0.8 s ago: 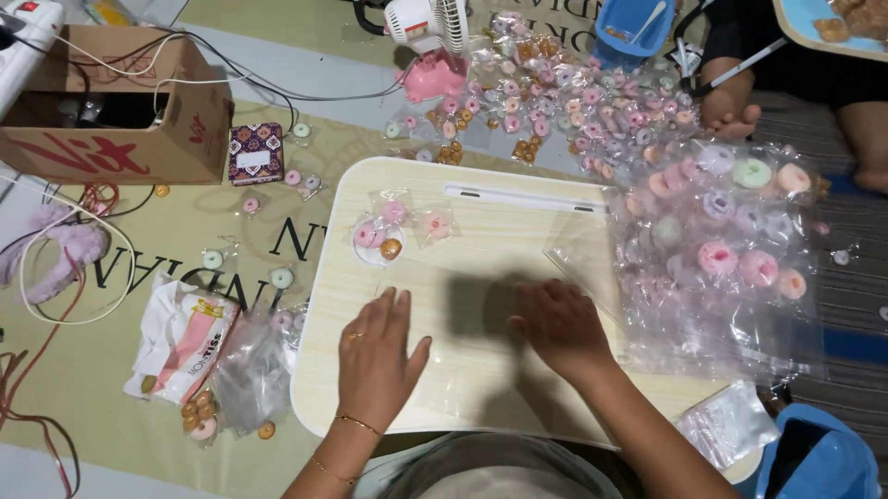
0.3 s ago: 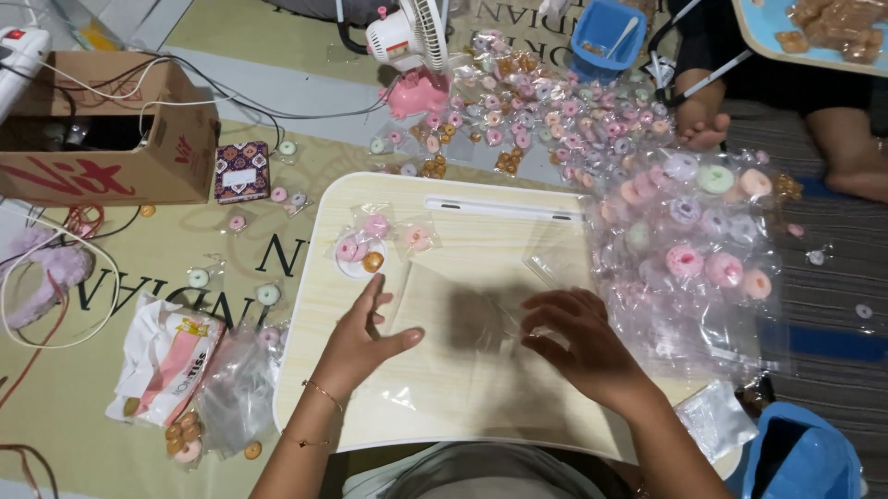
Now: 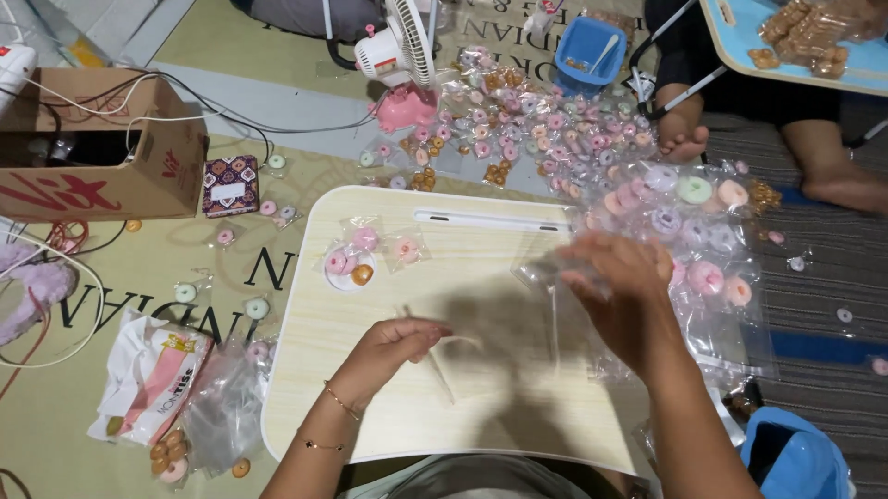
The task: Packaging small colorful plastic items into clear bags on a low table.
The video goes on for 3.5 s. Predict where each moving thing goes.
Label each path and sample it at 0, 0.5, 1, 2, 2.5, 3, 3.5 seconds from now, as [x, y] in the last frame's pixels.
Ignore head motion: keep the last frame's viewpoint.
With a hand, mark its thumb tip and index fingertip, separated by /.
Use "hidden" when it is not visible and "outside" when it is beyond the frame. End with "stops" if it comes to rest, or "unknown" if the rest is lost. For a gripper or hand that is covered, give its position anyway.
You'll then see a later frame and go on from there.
clear plastic bag: [493, 333] [506, 290] [530, 317] [507, 318] [512, 328] [505, 305] [523, 254]
left hand: [432, 336]/[447, 332] [457, 354]/[461, 324] [480, 362]/[483, 342] [487, 409]/[489, 393] [486, 400]/[480, 400] [515, 372]/[517, 358] [539, 370]/[545, 348]
right hand: [562, 280]/[562, 262] [466, 362]/[489, 331] [527, 372]/[555, 345] [514, 435]/[503, 414] [523, 418]/[518, 406] [527, 411]/[519, 373] [520, 364]/[562, 295]

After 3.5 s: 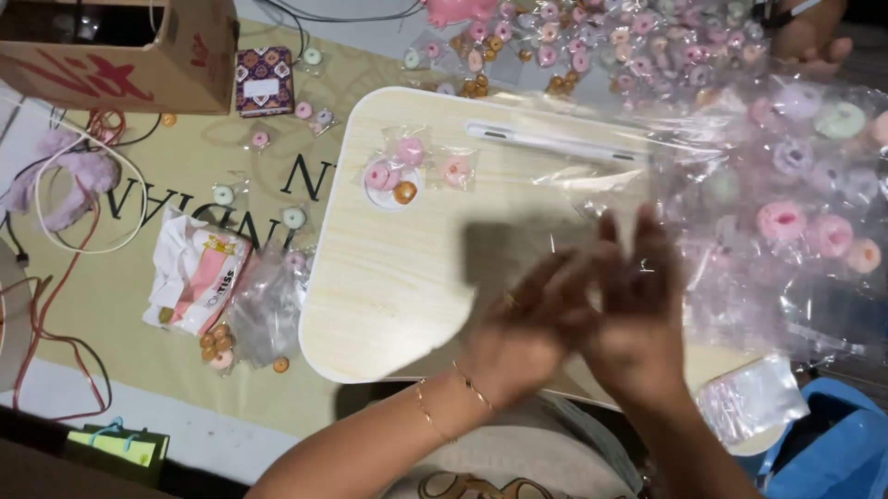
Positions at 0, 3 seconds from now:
clear plastic bag: [590, 194] [610, 283]
wrapped mint green ring: [293, 218] [328, 234]
left hand: [589, 328]/[601, 306] [337, 269]/[343, 240]
right hand: [568, 319]/[636, 249] [588, 327]/[612, 311]

